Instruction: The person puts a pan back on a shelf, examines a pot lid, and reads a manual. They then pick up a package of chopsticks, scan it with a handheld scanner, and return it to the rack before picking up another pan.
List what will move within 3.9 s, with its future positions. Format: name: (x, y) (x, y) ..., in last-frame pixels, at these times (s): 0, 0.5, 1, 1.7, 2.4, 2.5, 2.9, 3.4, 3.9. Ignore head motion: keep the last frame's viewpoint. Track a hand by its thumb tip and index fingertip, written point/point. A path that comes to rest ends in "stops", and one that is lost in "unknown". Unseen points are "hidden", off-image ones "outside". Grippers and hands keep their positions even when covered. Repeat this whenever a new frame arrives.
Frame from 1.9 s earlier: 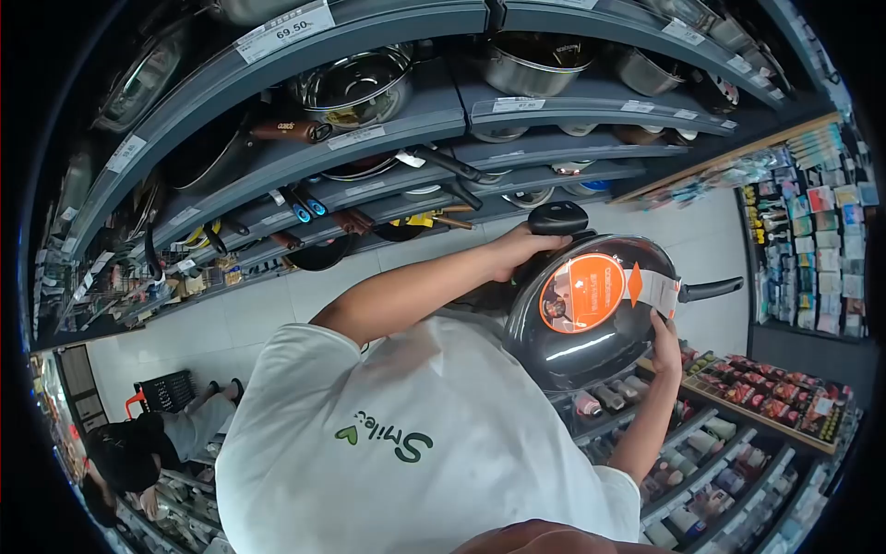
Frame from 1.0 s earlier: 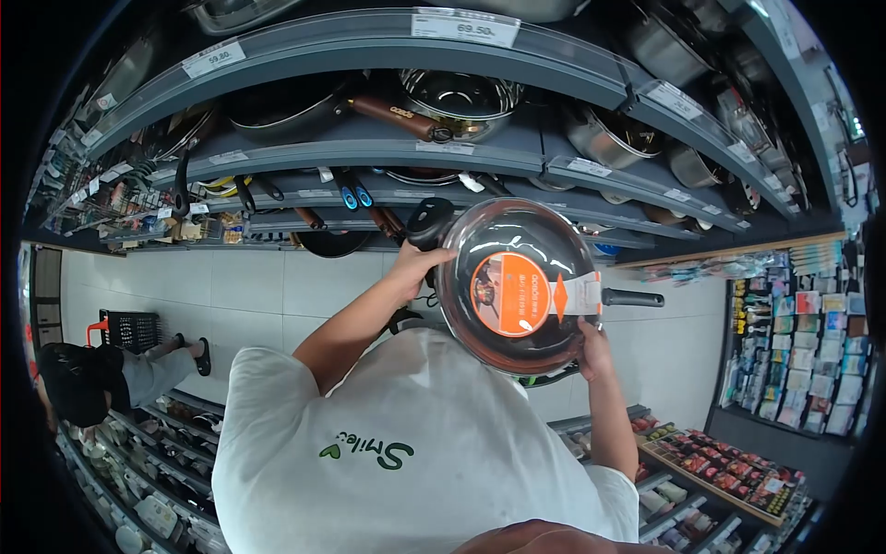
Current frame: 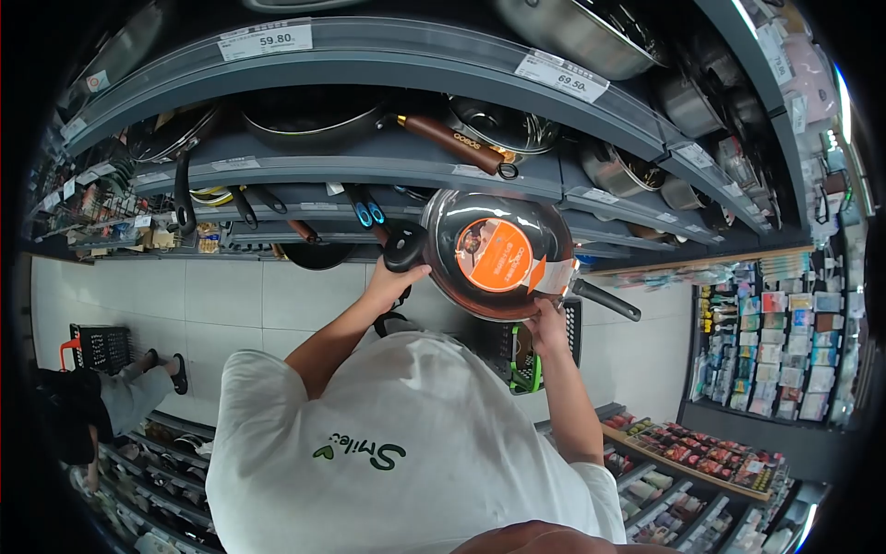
lidded frying pan with orange label: (498, 255) (485, 226) (478, 204) (448, 202) (440, 202) (440, 201) (442, 197) stops
black handheld barcode scanner: (404, 249) (405, 247) (404, 248) (382, 206) (396, 208) (394, 209) (389, 239) (410, 284) (467, 302)
black shopping basket with green handle: (537, 349) (537, 349) (537, 349) (537, 349) (537, 349) (537, 349) (537, 349) (552, 336) (551, 340)
left hand: (426, 269)/(421, 252) (424, 271)/(417, 254) (416, 265)/(404, 243) (394, 196)/(388, 194) (393, 189)/(393, 184) (391, 190)/(393, 185) (404, 255)/(403, 250) (409, 300)/(402, 293) (461, 315)/(459, 302)
right hand: (538, 298)/(537, 294) (512, 259)/(513, 253) (495, 219)/(498, 212) (485, 205)/(485, 201) (471, 188)/(471, 190) (468, 187)/(468, 185) (473, 203)/(468, 208) (529, 359)/(553, 356) (532, 367)/(533, 372)

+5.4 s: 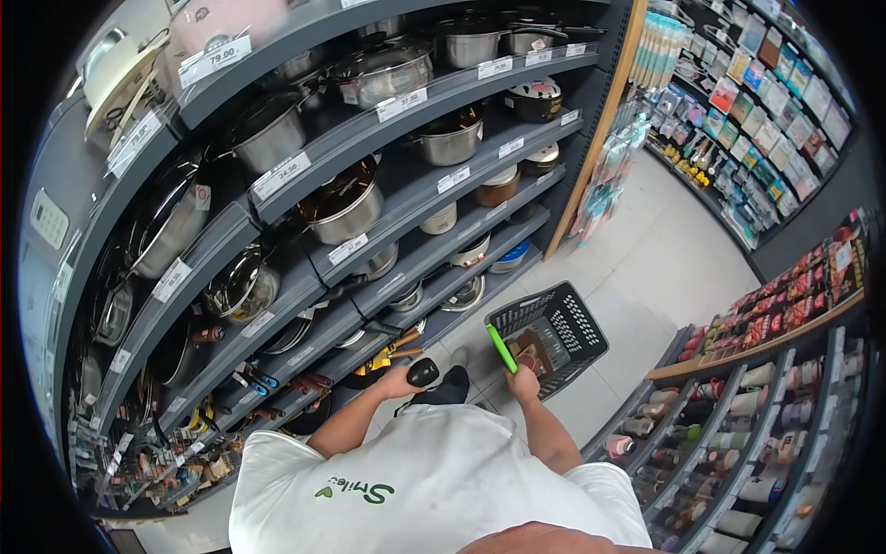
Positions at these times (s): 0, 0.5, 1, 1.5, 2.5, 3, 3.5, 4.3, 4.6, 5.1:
black handheld barcode scanner: (421, 373) (412, 364) (439, 305) (436, 303) (461, 303) (474, 306) (488, 274) (483, 319) (487, 314) (492, 327)
black shopping basket with green handle: (545, 341) (554, 330) (573, 315) (585, 312) (603, 305) stops
left hand: (423, 391)/(418, 378) (413, 379)/(407, 377) (436, 322)/(429, 322) (438, 318)/(432, 317) (473, 313)/(460, 315) (490, 314)/(479, 316) (498, 285)/(486, 284) (490, 329)/(479, 329) (495, 328)/(484, 326) (500, 340)/(488, 335)
right hand: (505, 370)/(515, 373) (518, 362)/(529, 366) (542, 346)/(548, 347) (558, 334)/(563, 336) (590, 314)/(594, 321) (591, 314)/(594, 319) (592, 313)/(595, 318) (595, 309)/(600, 315) stops

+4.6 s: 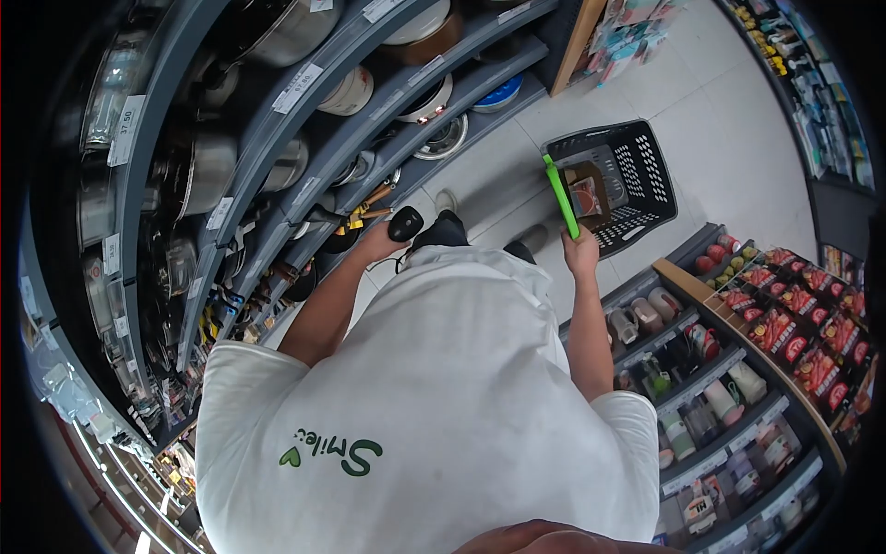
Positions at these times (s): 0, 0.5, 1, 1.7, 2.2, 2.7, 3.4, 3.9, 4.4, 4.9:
black handheld barcode scanner: (404, 224) (412, 239) (406, 246) (439, 251) (442, 262) (441, 258) hidden hidden (439, 255) (443, 258)
black shopping basket with green handle: (609, 187) (613, 186) (620, 180) stops
glass pot lid with copper knob: hidden hidden hidden hidden hidden hidden hidden hidden (411, 107) (480, 165)
left hand: (410, 246)/(403, 237) (417, 259)/(409, 247) (412, 264)/(401, 253) (433, 255)/(436, 245) (438, 265)/(442, 256) (437, 262)/(440, 251) unknown
right hand: (564, 228)/(571, 234) (569, 227)/(576, 229) (586, 220)/(597, 220) (479, 178)/(491, 165) (448, 107)/(462, 97) (434, 86)/(449, 68) unknown

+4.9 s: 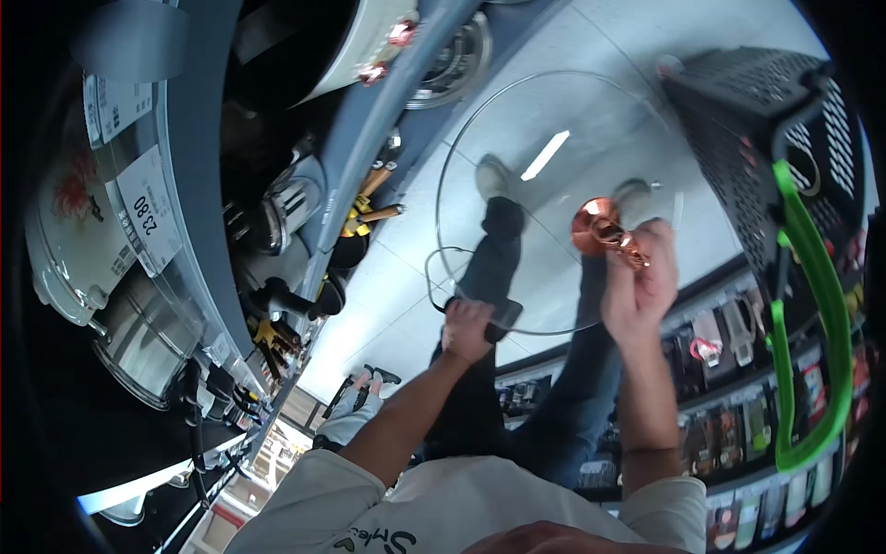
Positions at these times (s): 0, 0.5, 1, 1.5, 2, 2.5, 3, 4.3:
black handheld barcode scanner: (498, 319) (449, 333) outside hidden hidden hidden hidden hidden
glass pot lid with copper knob: (561, 202) (653, 478) outside outside hidden hidden hidden hidden
left hand: (491, 329)/(493, 309) (480, 350)/(478, 325) outside unknown
right hand: (607, 244)/(618, 246) (689, 467)/(667, 478) outside unknown

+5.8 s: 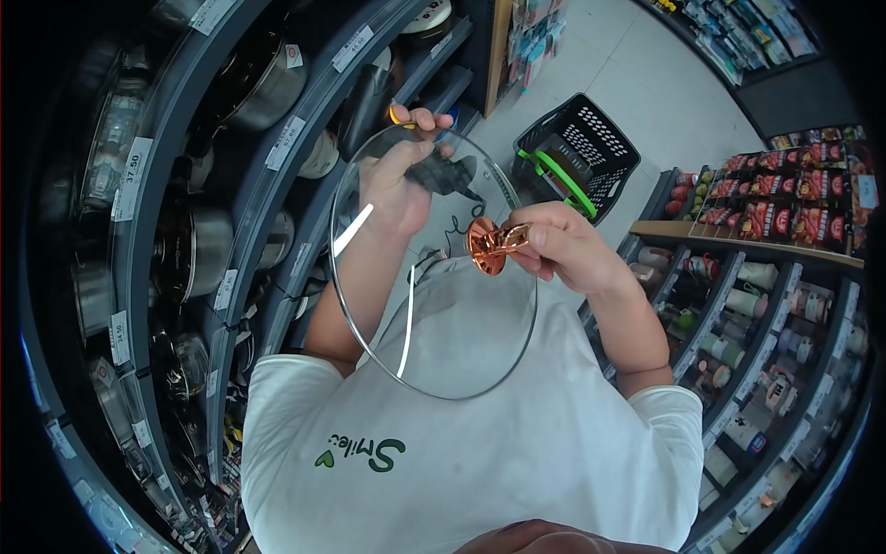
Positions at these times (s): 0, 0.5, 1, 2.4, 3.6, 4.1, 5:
black handheld barcode scanner: (385, 125) (372, 111) (363, 116) (337, 129) (345, 132) (343, 125) (381, 133)
glass pot lid with copper knob: (435, 260) (433, 255) (435, 251) (437, 245) (445, 245) (439, 241) (539, 213)
left hand: (424, 149)/(408, 116) (425, 144)/(404, 99) (426, 148)/(400, 101) (422, 156)/(387, 115) (425, 158)/(404, 109) (415, 152)/(390, 108) (416, 155)/(417, 133)
right hand: (524, 231)/(540, 260) (554, 279)/(545, 270) (544, 275)/(549, 264) (549, 270)/(547, 255) (520, 257)/(547, 249) (554, 233)/(527, 241) (561, 171)/(553, 229)

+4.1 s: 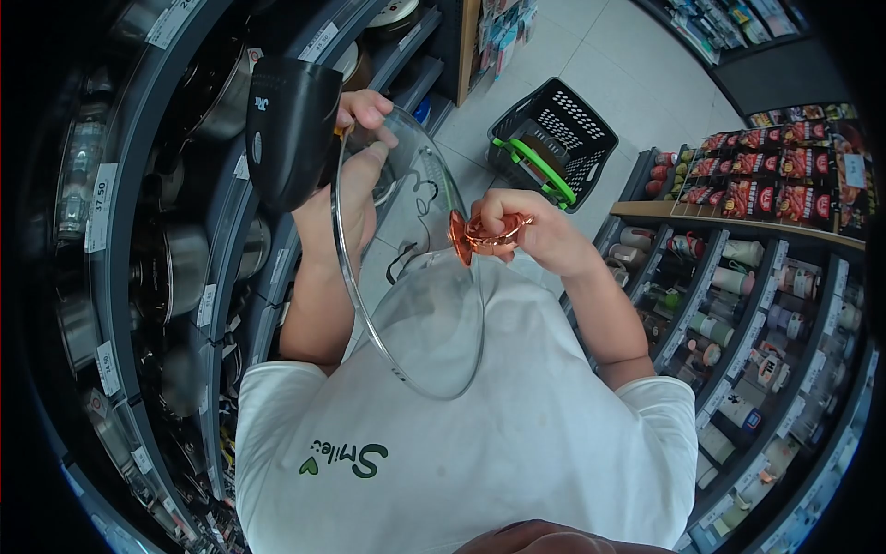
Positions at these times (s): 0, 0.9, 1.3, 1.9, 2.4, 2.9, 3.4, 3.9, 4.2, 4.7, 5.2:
black handheld barcode scanner: (302, 134) (346, 136) (338, 140) (344, 145) (346, 156) (318, 180) (320, 193) (331, 182) (334, 182) (342, 179) (353, 170)
glass pot lid with copper knob: (411, 249) (516, 208) (521, 221) (528, 224) (532, 213) (448, 179) (449, 184) (454, 210) (454, 213) (452, 193) (452, 173)
left hand: (381, 156)/(350, 112) (384, 157)/(383, 133) (378, 172)/(374, 136) (393, 166)/(382, 126) (396, 186)/(384, 142) (318, 168)/(340, 154) (352, 195)/(336, 176) (354, 182)/(349, 168) (355, 180)/(355, 165) (366, 177)/(366, 162) (380, 177)/(374, 166)
right hand: (533, 232)/(505, 239) (538, 162)/(532, 224) (539, 176)/(535, 242) (548, 181)/(531, 245) (550, 168)/(529, 219) (529, 159)/(521, 204) (474, 205)/(484, 203) (488, 186)/(494, 203) (513, 156)/(494, 198) (501, 163)/(504, 202) (485, 174)/(491, 197)

